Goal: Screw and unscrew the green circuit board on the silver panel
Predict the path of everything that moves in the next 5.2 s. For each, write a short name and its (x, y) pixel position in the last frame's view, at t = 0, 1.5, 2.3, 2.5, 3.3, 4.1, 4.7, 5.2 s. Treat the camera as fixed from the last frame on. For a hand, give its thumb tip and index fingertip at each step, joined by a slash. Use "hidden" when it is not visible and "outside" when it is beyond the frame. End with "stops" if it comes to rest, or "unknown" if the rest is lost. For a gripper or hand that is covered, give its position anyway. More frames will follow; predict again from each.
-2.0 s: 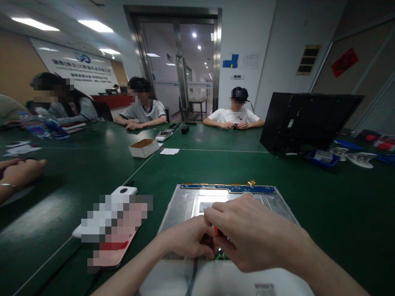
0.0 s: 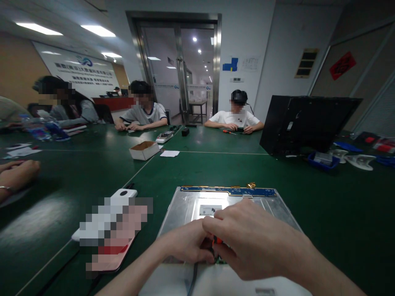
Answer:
orange and black screwdriver: (217, 240) (222, 232) (259, 185) (261, 187) (263, 192) (260, 194) (266, 187) (265, 188)
right hand: (221, 249)/(218, 243) (219, 240)/(224, 238) (256, 183)/(264, 185) (259, 186)/(265, 189) (262, 189)/(265, 194) (260, 191)/(263, 195) (270, 186)/(270, 189) (268, 187)/(269, 190)

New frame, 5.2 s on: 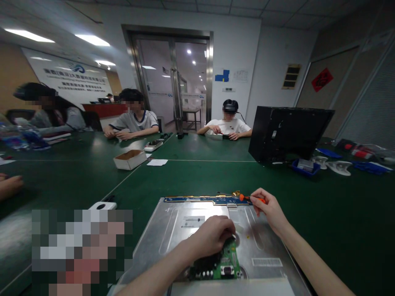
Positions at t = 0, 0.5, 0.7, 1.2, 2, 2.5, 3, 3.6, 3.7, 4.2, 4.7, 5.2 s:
orange and black screwdriver: (248, 198) (248, 199) (247, 199) (244, 196) (249, 194) (253, 204) (242, 209) (241, 211) (241, 211) (240, 211) (240, 211) (241, 214)
left hand: (227, 236)/(234, 239) (229, 236)/(235, 241) (228, 238)/(234, 244) (233, 241)/(236, 241) (233, 243)/(235, 241) (231, 242)/(236, 242) (229, 240)/(236, 244) stops
right hand: (249, 197)/(252, 200) (249, 197)/(251, 200) (248, 199)/(251, 201) (247, 194)/(250, 194) (255, 185)/(253, 191) (257, 195)/(255, 186) (241, 210)/(239, 193) (238, 213)/(237, 196) (238, 213)/(238, 196) (238, 213)/(238, 195) (238, 214)/(238, 195) (235, 215)/(238, 198)

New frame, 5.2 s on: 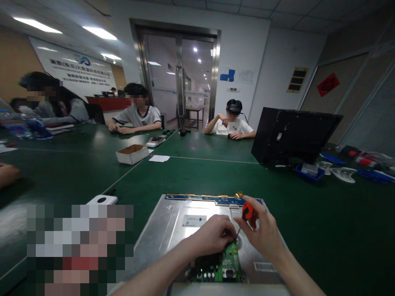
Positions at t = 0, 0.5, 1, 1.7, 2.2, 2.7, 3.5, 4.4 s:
right hand: (240, 217)/(243, 199) (242, 215)/(244, 196) (244, 216)/(244, 194) (244, 215)/(245, 195) (242, 216)/(244, 194) (241, 215)/(243, 196) (243, 216)/(244, 194) (247, 215)/(245, 195)

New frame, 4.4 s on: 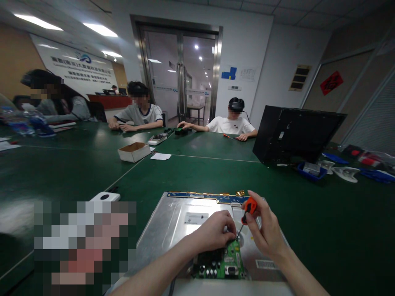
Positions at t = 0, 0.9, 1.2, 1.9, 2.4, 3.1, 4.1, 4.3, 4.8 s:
right hand: (250, 213)/(247, 193) (246, 214)/(246, 195) (247, 216)/(245, 195) (245, 216)/(246, 196) (244, 214)/(246, 198) (246, 214)/(246, 196) (241, 213)/(244, 208) (239, 207)/(244, 210) (243, 216)/(236, 211)

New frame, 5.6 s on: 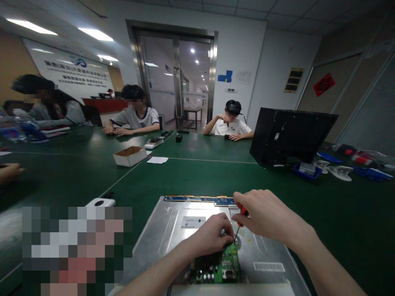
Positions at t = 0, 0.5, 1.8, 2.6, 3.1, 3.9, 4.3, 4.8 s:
right hand: (238, 215)/(241, 213) (233, 213)/(237, 208) (235, 215)/(237, 209) (245, 214)/(239, 210) (238, 217)/(238, 209) (235, 217)/(236, 210) (235, 213)/(237, 211) (240, 223)/(236, 214)

